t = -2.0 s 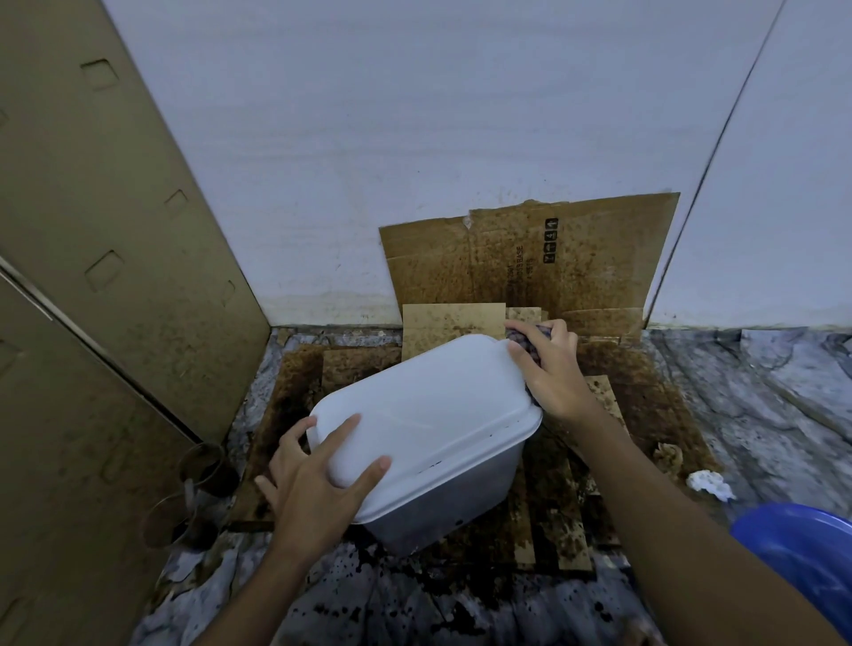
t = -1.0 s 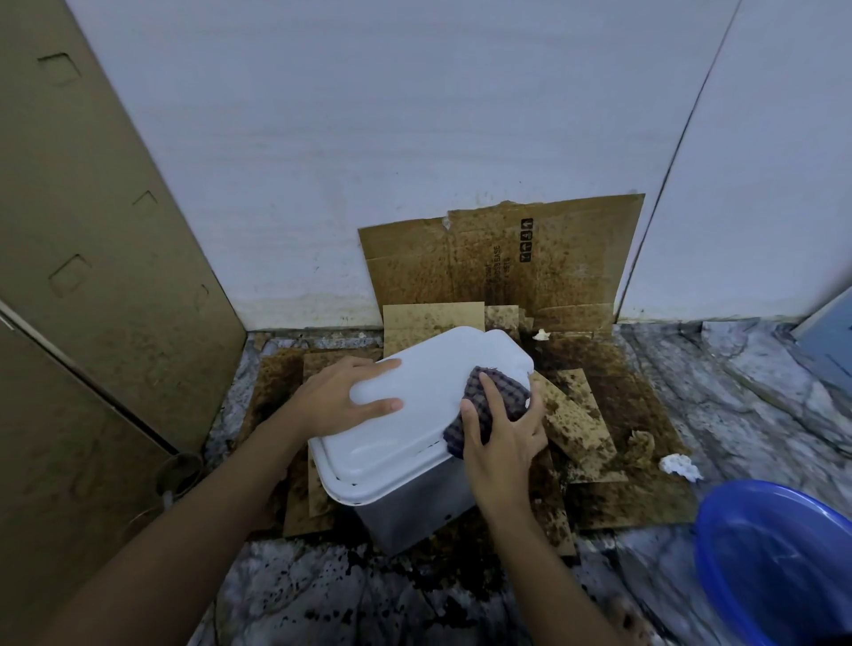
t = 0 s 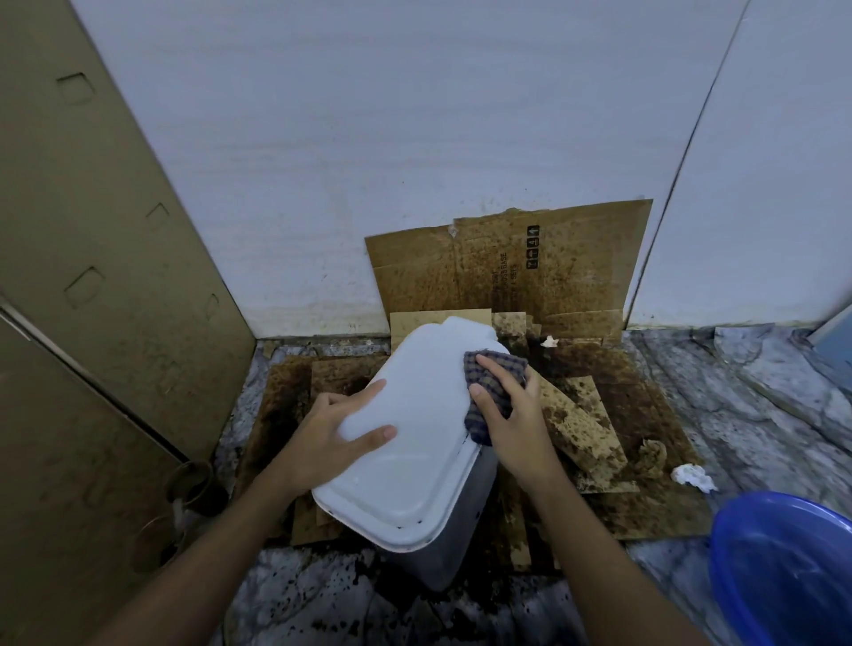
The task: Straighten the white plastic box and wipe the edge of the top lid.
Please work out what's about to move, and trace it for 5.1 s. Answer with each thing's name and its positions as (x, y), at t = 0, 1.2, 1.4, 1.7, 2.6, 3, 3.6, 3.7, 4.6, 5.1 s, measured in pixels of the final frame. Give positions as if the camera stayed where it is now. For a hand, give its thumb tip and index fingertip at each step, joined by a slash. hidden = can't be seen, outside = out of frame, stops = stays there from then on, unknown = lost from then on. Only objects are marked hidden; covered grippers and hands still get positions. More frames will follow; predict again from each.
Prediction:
white lidded plastic box: (419, 442) (416, 428) (418, 430) (414, 432) (405, 430) (395, 444) (391, 446) (396, 443) (408, 441) (420, 454)
dark checked cloth: (491, 393) (438, 366) (439, 380) (435, 394) (425, 357) (422, 435) (420, 442) (425, 412) (425, 373) (441, 473)
left hand: (392, 432)/(382, 382) (414, 417)/(394, 378) (409, 419)/(392, 381) (410, 426)/(395, 384) (404, 425)/(389, 385) (394, 426)/(380, 388) (394, 424)/(381, 386) (399, 423)/(385, 385) (403, 421)/(390, 384) (410, 423)/(397, 386)
right hand: (475, 383)/(477, 357) (425, 359)/(431, 330) (427, 374)/(449, 342) (431, 385)/(450, 351) (424, 346)/(432, 325) (419, 426)/(429, 388) (418, 425)/(427, 388) (421, 401)/(431, 369) (424, 366)/(431, 342) (438, 463)/(451, 418)

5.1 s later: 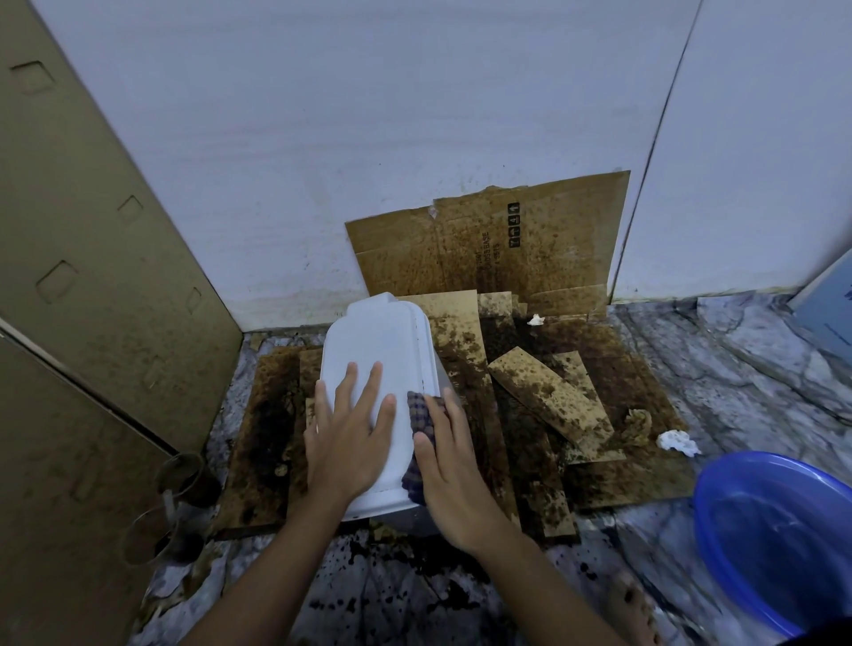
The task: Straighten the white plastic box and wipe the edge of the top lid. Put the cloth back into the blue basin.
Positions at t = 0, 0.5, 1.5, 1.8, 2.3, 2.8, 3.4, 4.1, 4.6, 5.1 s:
white lidded plastic box: (386, 413) (392, 411) (435, 407) (437, 399) stops
dark checked cloth: (421, 442) (435, 439) (458, 372) (469, 363) (447, 292) (427, 186) (648, 95) outside (802, 560) (750, 567)
left hand: (390, 397)/(376, 362) (397, 390)/(385, 358) (416, 381)/(417, 360) (431, 354)/(439, 337) (401, 298)/(413, 285) (361, 188)/(370, 163) (593, 169)/(600, 25) outside (777, 569)/(807, 530) (726, 570)/(756, 540)
right hand: (417, 432)/(429, 390) (434, 425)/(440, 391) (442, 367)/(473, 322) (447, 347)/(463, 307) (444, 268)/(446, 222) (472, 152)/(470, 108) (738, 114)/outside outside (816, 594)/(840, 552) (757, 595)/(781, 562)

